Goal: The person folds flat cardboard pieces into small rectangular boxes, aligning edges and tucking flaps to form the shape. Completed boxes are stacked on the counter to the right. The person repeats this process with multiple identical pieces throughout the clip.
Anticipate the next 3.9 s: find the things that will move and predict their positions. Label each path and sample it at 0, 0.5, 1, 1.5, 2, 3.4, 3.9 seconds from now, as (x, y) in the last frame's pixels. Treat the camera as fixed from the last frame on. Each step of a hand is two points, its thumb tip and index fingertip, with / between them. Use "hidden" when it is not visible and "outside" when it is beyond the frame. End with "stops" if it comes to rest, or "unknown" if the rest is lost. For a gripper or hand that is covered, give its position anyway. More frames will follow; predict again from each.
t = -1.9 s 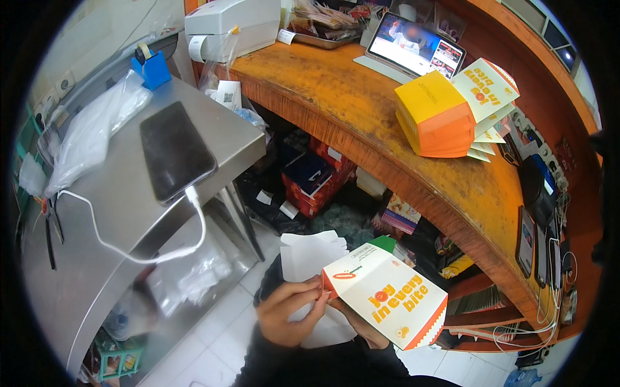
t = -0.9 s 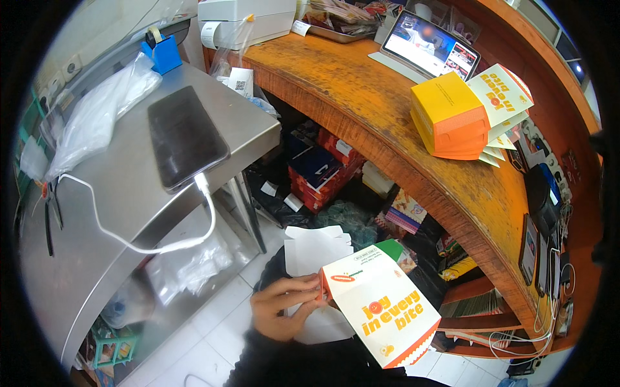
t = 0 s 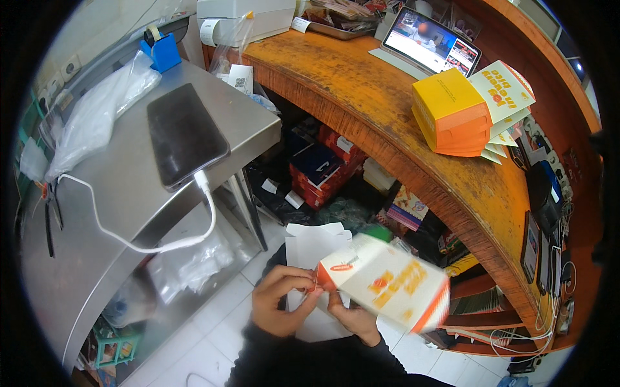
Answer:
printed cardboard burger box: (384, 281) (378, 267) (367, 260) (360, 255) (358, 256) (376, 280) (375, 302)
right hand: (328, 290)/(332, 271) (350, 274)/(357, 263) (337, 282)/(341, 269) (335, 276)/(339, 269) (334, 279)/(336, 269) (328, 288)/(335, 265) (318, 298)/(326, 276)

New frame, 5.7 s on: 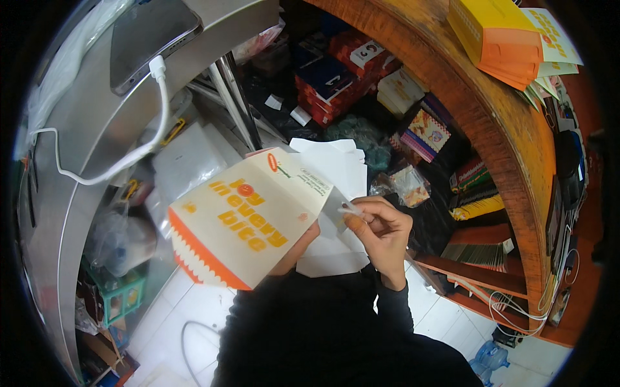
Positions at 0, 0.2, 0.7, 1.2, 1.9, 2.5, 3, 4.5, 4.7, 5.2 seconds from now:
printed cardboard burger box: (260, 215) (267, 209) (266, 180) (307, 194) (340, 220) (343, 211) (360, 187) (356, 208) (325, 205) (332, 193)
left hand: (308, 217)/(300, 194) (320, 220)/(297, 185) (317, 214)/(301, 189) (274, 179)/(298, 177) (309, 217)/(333, 194) (334, 224)/(331, 225) (339, 219)/(335, 211) (315, 214)/(307, 207) (278, 196)/(269, 202) (334, 221)/(326, 208)
right hand: (347, 220)/(350, 205) (341, 220)/(343, 210) (323, 226)/(320, 203) (365, 217)/(360, 183) (345, 234)/(382, 210) (370, 211)/(368, 196) (357, 219)/(365, 206) (325, 235)/(327, 209) (354, 227)/(375, 214) (358, 212)/(349, 206)

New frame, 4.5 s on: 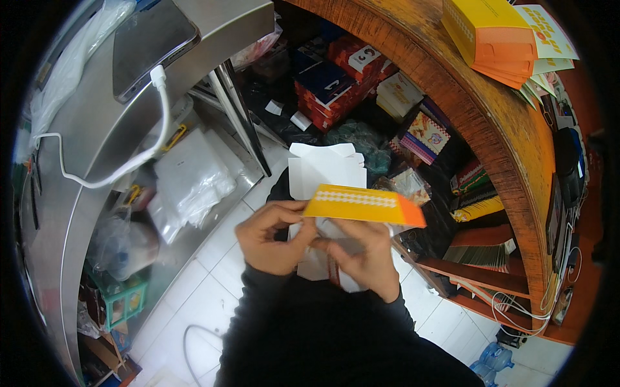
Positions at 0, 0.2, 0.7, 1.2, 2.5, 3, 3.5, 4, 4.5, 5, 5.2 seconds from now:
printed cardboard burger box: (354, 215) (323, 213) (330, 201) (303, 193) (323, 221) (292, 233) (497, 26) (497, 42) (497, 56) (500, 51) (507, 42)
stack of folded yellow-orange boxes: (506, 42) (506, 42) (506, 42) (506, 42) (506, 42) (506, 42) (506, 42) (506, 42) (503, 68) (504, 63) (513, 62)
left hand: (313, 222)/(305, 215) (277, 205)/(268, 210) (332, 228)/(323, 216) (330, 232)/(328, 217) (305, 218)/(270, 171) (265, 198)/(248, 171) (284, 195)/(255, 161) (278, 194)/(247, 159) (282, 193)/(251, 159) (299, 205)/(289, 176) (298, 212)/(284, 184)
right hand: (324, 242)/(325, 217) (351, 234)/(371, 221) (355, 219)/(346, 214) (340, 226)/(343, 214) (368, 261)/(328, 204) (311, 285)/(303, 197) (483, 23)/(507, 16) (506, 34)/(528, 9) (515, 49)/(502, 57) (519, 74)/(519, 60) unknown

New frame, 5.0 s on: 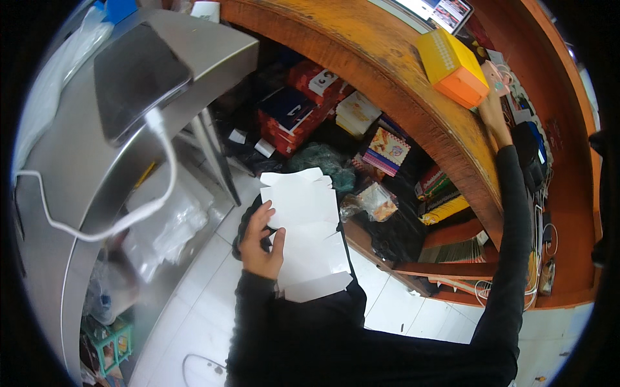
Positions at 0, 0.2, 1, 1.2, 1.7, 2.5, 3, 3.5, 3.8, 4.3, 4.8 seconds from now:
printed cardboard burger box blank: (307, 233) (307, 233) (303, 234) (305, 238) (317, 239) (325, 236) (320, 232) (316, 240) (313, 242) (301, 238) (291, 233)
left hand: (279, 232)/(266, 206) (276, 239)/(259, 214) (279, 239)/(260, 211) (276, 228)/(250, 202) (304, 235)/(314, 220) (308, 237)/(304, 228) (301, 233)/(293, 216) (282, 216)/(262, 205) (305, 247)/(297, 229) (312, 244)/(306, 229) (319, 244)/(308, 224)
right hand: (475, 82)/(475, 69) (516, 70)/(522, 53) (313, 188)/(314, 181) (329, 185)/(329, 183) (323, 226)/(330, 215) (310, 237)/(323, 217) (308, 255)/(308, 219) (344, 232)/(352, 212) (335, 249)/(326, 244) (338, 258)/(335, 245) (324, 250)/(325, 238)

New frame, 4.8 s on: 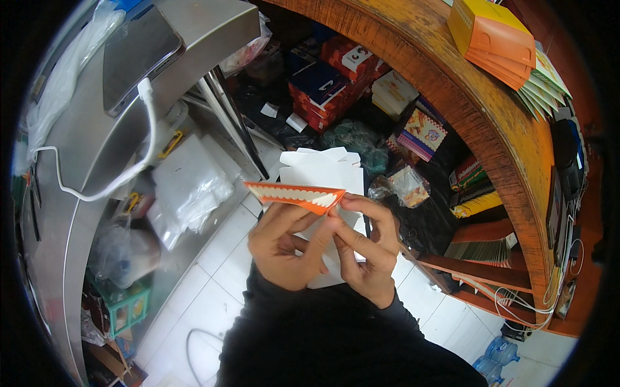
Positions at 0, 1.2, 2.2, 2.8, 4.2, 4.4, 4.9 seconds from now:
printed cardboard burger box blank: (302, 208) (342, 185) (394, 224) (410, 229) (286, 224) (286, 207) (271, 211)
left hand: (326, 222)/(317, 199) (307, 224)/(307, 208) (329, 226)/(328, 211) (330, 230)/(329, 220) (294, 225)/(273, 198) (329, 246)/(316, 205) (317, 226)/(303, 202)
right hand: (334, 230)/(334, 216) (364, 205)/(402, 182) (324, 239)/(336, 204) (331, 235)/(340, 202) (371, 208)/(374, 194) (357, 222)/(343, 210) (348, 227)/(353, 212)

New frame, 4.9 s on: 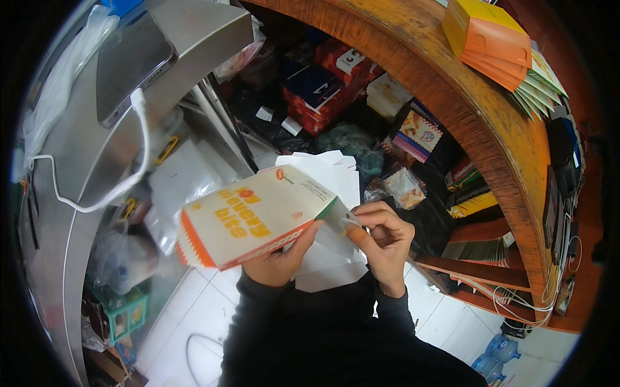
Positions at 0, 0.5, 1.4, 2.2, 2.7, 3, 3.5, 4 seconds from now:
printed cardboard burger box blank: (266, 218) (266, 225) (326, 221) (346, 240) (352, 236) (353, 230) (371, 225) (372, 232)
left hand: (313, 232)/(298, 208) (325, 238)/(304, 202) (353, 285)/(350, 241) (331, 248)/(327, 237) (343, 237)/(342, 222) (347, 240)/(342, 224) (346, 241)/(351, 225) (326, 246)/(338, 228)
right hand: (344, 232)/(349, 217) (331, 244)/(332, 230) (387, 206)/(382, 189) (364, 231)/(371, 203) (364, 228)/(357, 227) (370, 220)/(380, 186) (364, 217)/(370, 200) (348, 239)/(357, 220)

